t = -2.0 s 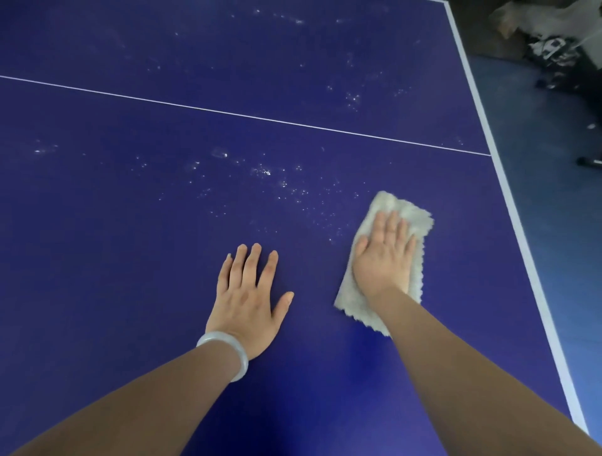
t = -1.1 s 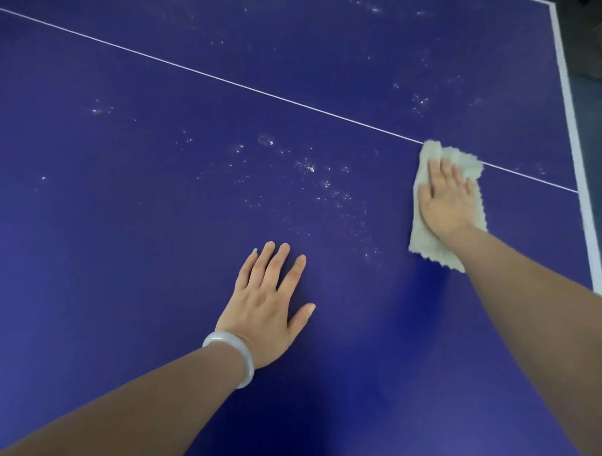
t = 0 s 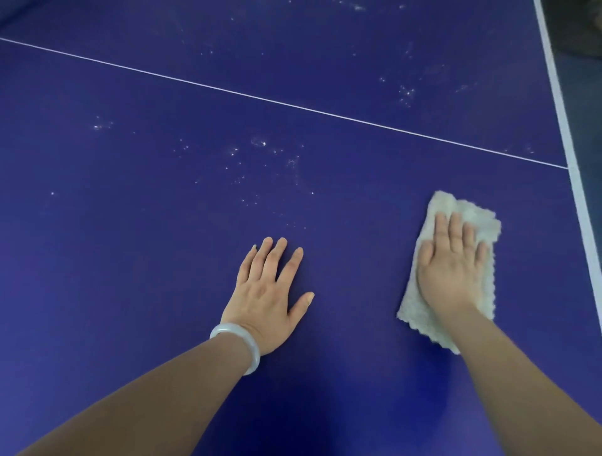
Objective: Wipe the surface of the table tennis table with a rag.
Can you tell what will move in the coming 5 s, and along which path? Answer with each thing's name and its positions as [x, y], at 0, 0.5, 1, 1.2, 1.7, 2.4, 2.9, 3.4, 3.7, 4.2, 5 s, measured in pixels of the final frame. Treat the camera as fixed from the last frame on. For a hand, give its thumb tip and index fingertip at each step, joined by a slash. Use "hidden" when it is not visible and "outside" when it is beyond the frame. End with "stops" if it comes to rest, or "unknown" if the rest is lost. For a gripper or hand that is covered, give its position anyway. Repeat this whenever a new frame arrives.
light grey rag with scalloped edges: [451, 270] [369, 266] [366, 265] [306, 237] [321, 176] [248, 163] [251, 193] [260, 236] [239, 257] [242, 257] [209, 205]
left hand: [307, 289]/[293, 252] [291, 285]/[290, 253] [188, 244]/[181, 213] [186, 243]/[182, 213] [188, 243]/[182, 215] [188, 243]/[183, 212] [187, 243]/[182, 211] [187, 242]/[181, 211] [185, 243]/[181, 210] [83, 267]/[96, 233] [83, 268]/[96, 232]
right hand: [434, 243]/[449, 217] [350, 237]/[367, 210] [350, 237]/[371, 213] [291, 210]/[316, 186] [303, 153]/[323, 135] [225, 155]/[214, 138] [219, 182]/[215, 158] [237, 212]/[254, 184] [214, 232]/[238, 203] [221, 227]/[248, 199] [184, 182]/[201, 157]

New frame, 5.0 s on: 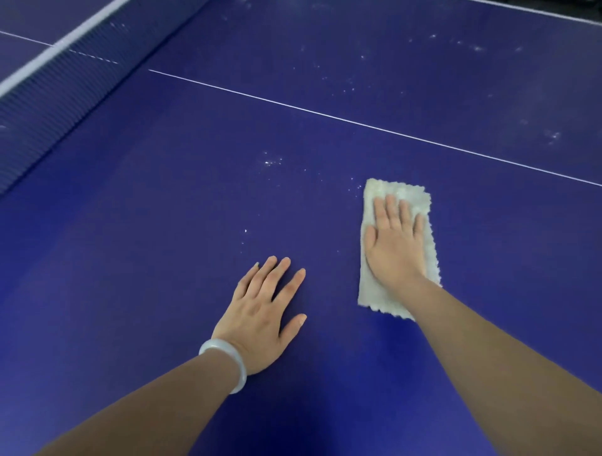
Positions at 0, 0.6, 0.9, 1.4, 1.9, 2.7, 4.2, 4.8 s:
light grey rag with scalloped edges: [399, 248] [378, 227] [394, 193] [435, 277] [373, 281] [361, 220] [328, 210] [322, 234]
left hand: [300, 312]/[296, 273] [300, 313]/[296, 273] [300, 313]/[296, 273] [301, 313]/[297, 272] [284, 302]/[285, 267] [205, 248]/[198, 219] [204, 247]/[195, 216] [195, 244]/[195, 218]
right hand: [377, 224]/[385, 199] [352, 212]/[347, 188] [374, 175]/[380, 155] [413, 253]/[421, 226] [354, 254]/[371, 226] [348, 193]/[369, 174] [303, 197]/[304, 174] [300, 213]/[314, 188]

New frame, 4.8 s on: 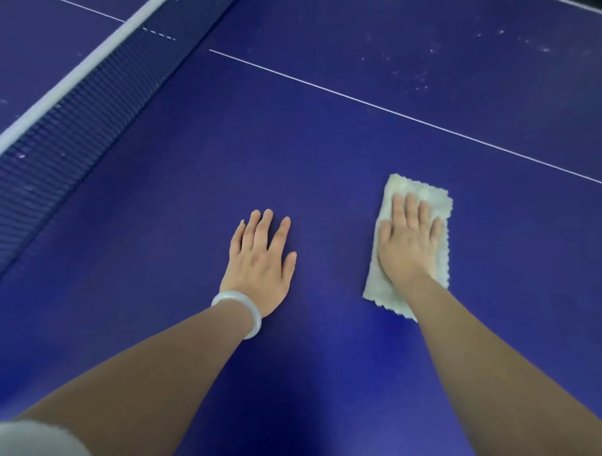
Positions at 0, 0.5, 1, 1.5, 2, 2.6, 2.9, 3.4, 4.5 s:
light grey rag with scalloped edges: [411, 245] [390, 267] [332, 221] [300, 318] [277, 360] [392, 280] [285, 360] outside outside
left hand: [290, 252]/[280, 221] [178, 297]/[161, 266] [175, 298]/[162, 266] [172, 298]/[162, 267] [159, 301]/[157, 265] [162, 386]/[153, 340] stops
right hand: [390, 222]/[401, 196] [367, 243]/[373, 214] [305, 204]/[307, 179] [274, 329]/[243, 307] [240, 357]/[223, 319] [371, 256]/[380, 227] [247, 363]/[221, 333] outside/[231, 452] outside/[253, 412]

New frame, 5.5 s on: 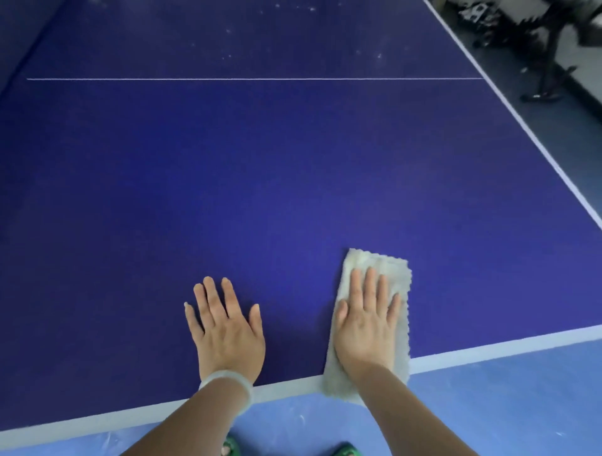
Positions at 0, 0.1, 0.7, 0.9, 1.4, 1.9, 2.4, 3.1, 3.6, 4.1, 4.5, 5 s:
light grey rag with scalloped edges: [371, 324] [364, 320] [438, 311] [444, 315] [504, 331] [502, 367] outside outside outside outside outside outside
left hand: [251, 309]/[221, 290] [251, 309]/[221, 290] [296, 298]/[278, 278] [384, 296]/[353, 274] [408, 303]/[358, 258] [404, 303]/[360, 259] [437, 315]/[419, 283] outside outside outside outside [568, 82]/[556, 89]
right hand: [349, 302]/[361, 272] [336, 302]/[334, 271] [415, 288]/[420, 258] [418, 292]/[417, 259] [485, 313]/[488, 293] [515, 334]/[515, 326] [595, 413]/outside outside outside outside outside outside

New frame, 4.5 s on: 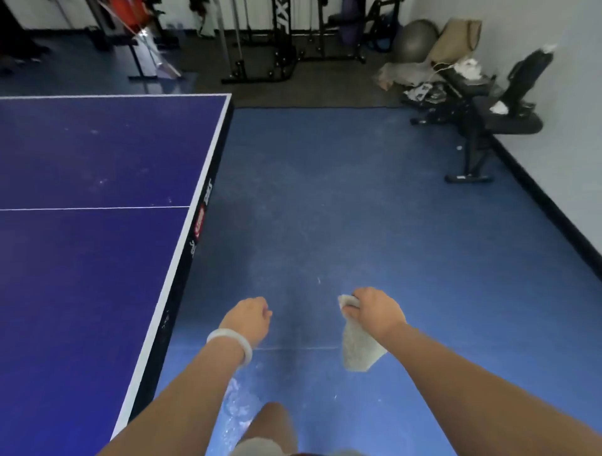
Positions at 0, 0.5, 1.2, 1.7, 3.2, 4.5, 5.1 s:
light grey rag with scalloped edges: [359, 338] [305, 223] [252, 165] [202, 167] [159, 187] [160, 190] [164, 192]
left hand: [264, 309]/[263, 314] [234, 222]/[231, 227] [205, 193]/[203, 198] [155, 209]/[134, 217] [144, 226]/[122, 240] [146, 228]/[125, 243] [120, 193]/[126, 208]
right hand: [350, 302]/[360, 310] [291, 206]/[300, 207] [238, 158]/[245, 158] [182, 163]/[189, 164] [156, 197]/[132, 187] [135, 186]/[124, 191] [137, 193]/[118, 201]

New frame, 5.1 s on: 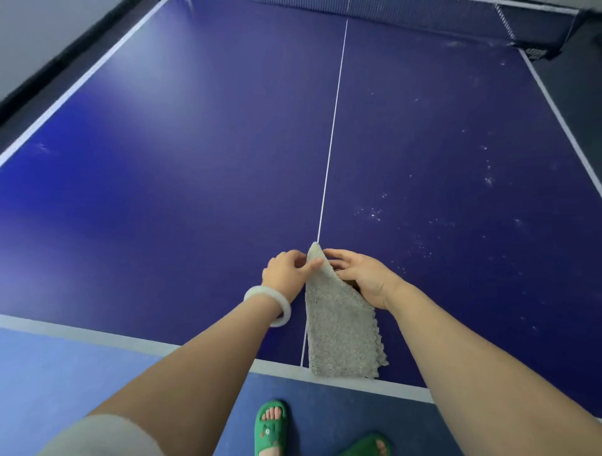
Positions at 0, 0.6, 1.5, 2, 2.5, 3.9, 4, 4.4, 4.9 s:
light grey rag with scalloped edges: [341, 320] [343, 323] [351, 298] [346, 311] [342, 267] [398, 306] [347, 314] [410, 329] [453, 347]
left hand: [322, 257]/[311, 265] [329, 263]/[328, 260] [286, 260]/[281, 249] [278, 287]/[267, 259] [278, 286]/[266, 258] [277, 287]/[265, 260] [278, 287]/[265, 260] [295, 291]/[285, 265] [372, 299]/[348, 272]
right hand: [332, 279]/[322, 252] [330, 285]/[326, 280] [366, 258]/[365, 238] [324, 300]/[341, 273] [324, 261]/[331, 234] [387, 278]/[406, 260] [328, 290]/[339, 265] [396, 301]/[413, 281] [435, 317]/[453, 295]

